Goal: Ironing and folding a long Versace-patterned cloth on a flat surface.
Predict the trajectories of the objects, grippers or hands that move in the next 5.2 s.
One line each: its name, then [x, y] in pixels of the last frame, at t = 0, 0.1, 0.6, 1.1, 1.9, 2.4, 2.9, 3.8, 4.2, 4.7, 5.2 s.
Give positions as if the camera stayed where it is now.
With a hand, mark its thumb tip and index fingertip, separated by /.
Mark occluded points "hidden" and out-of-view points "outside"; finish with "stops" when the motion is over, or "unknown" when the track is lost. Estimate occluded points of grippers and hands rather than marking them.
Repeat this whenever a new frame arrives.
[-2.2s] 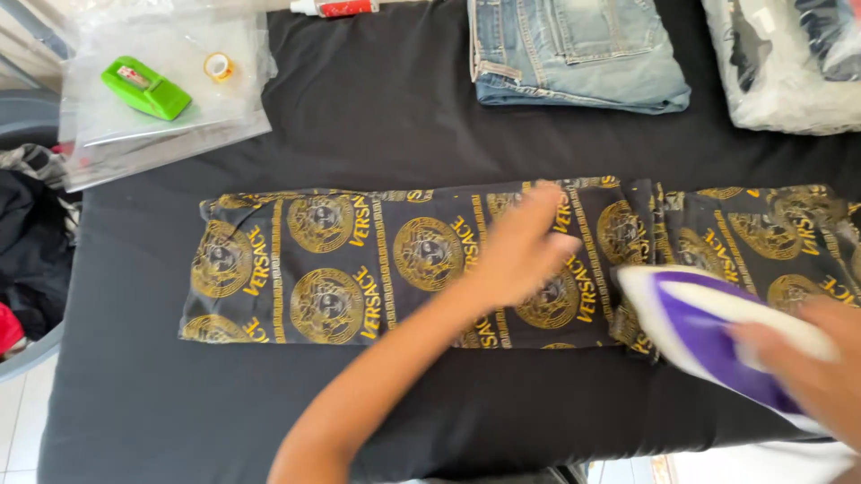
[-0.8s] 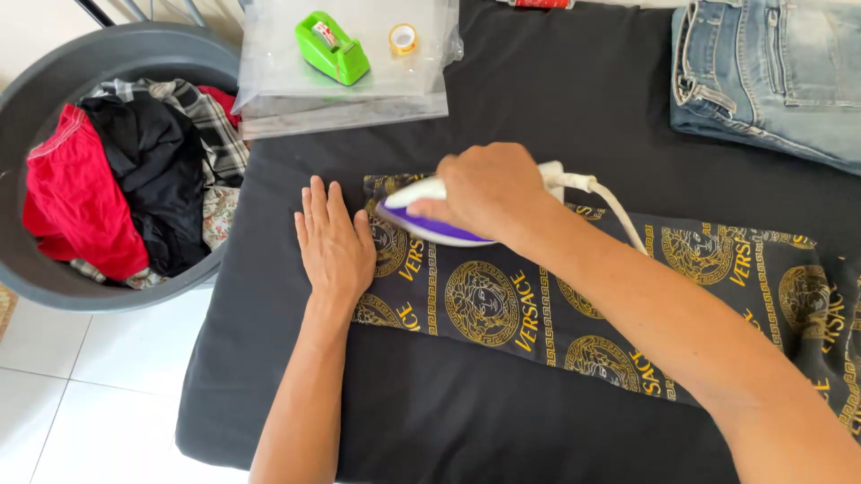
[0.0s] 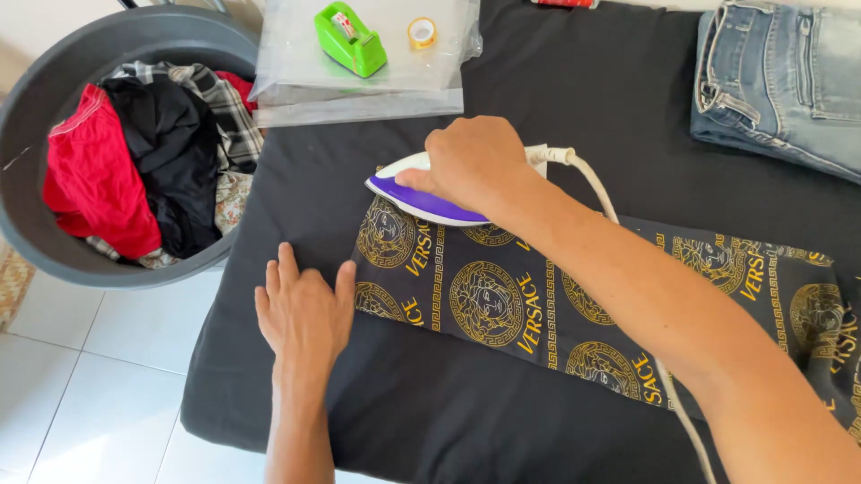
purple and white iron: [453, 187] [444, 197] [441, 211] [430, 224] [433, 247] [407, 277] [397, 270] [483, 296] [582, 303] [560, 311] [578, 334]
left hand: [350, 268]/[314, 280] [356, 273]/[333, 289] [345, 276]/[325, 285] [337, 281]/[327, 286] [323, 278]/[316, 280] [302, 271]/[296, 274] [293, 269]/[288, 274] [349, 283]/[305, 270] [420, 288]/[393, 238] stops
right hand: [401, 186]/[453, 169] [398, 209]/[447, 183] [391, 218]/[445, 197] [375, 224]/[424, 204] [378, 252]/[433, 228] [347, 297]/[393, 272] [345, 288]/[395, 261] [437, 317]/[489, 289] [538, 308]/[595, 293] [514, 329]/[564, 305] [534, 357]/[579, 332]

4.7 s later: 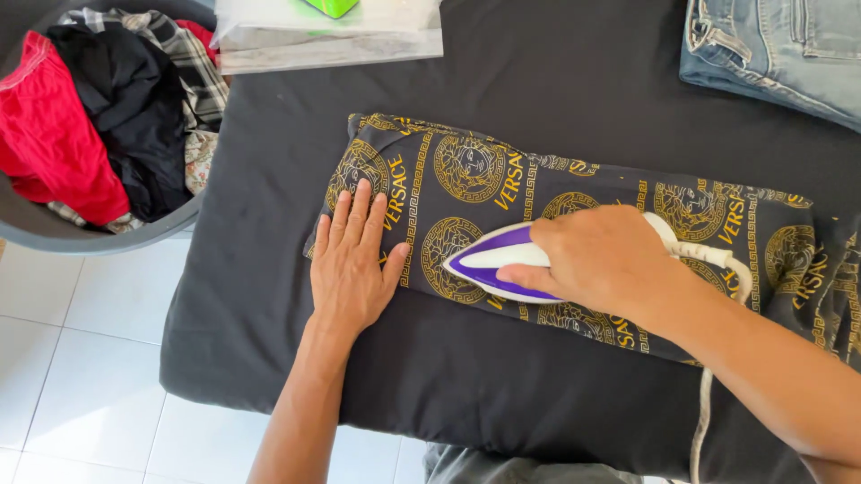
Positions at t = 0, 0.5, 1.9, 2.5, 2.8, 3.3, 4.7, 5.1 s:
purple and white iron: [552, 259] [569, 283] [664, 257] [584, 201] [557, 169] [474, 148] [395, 125] [390, 125]
right hand: [505, 278]/[555, 254] [525, 306]/[569, 281] [618, 248]/[674, 243] [542, 203]/[593, 182] [506, 157]/[565, 146] [429, 149]/[481, 125] [346, 127]/[399, 100] [336, 121]/[389, 100]

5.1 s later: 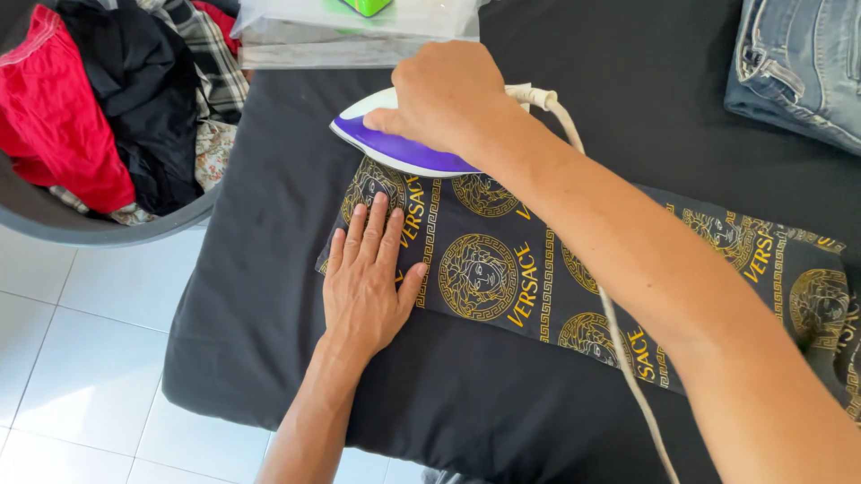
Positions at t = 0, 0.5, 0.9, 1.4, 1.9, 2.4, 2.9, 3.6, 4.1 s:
purple and white iron: [424, 133] [417, 139] [413, 136] [412, 139] [415, 144] [414, 132] [424, 160] [648, 281] [662, 222]
left hand: [422, 264]/[395, 206] [425, 265]/[397, 209] [425, 268]/[396, 210] [422, 263]/[372, 204] [423, 262]/[357, 206] [419, 263]/[355, 207] [403, 249]/[314, 210] [398, 253]/[338, 198] [428, 196]/[385, 139]
right hand: [370, 126]/[425, 108] [367, 145]/[418, 109] [365, 137]/[418, 110] [364, 146]/[412, 114] [365, 154]/[414, 119] [362, 132]/[413, 105] [371, 162]/[422, 129] [605, 286]/[671, 272] [608, 211]/[668, 202]

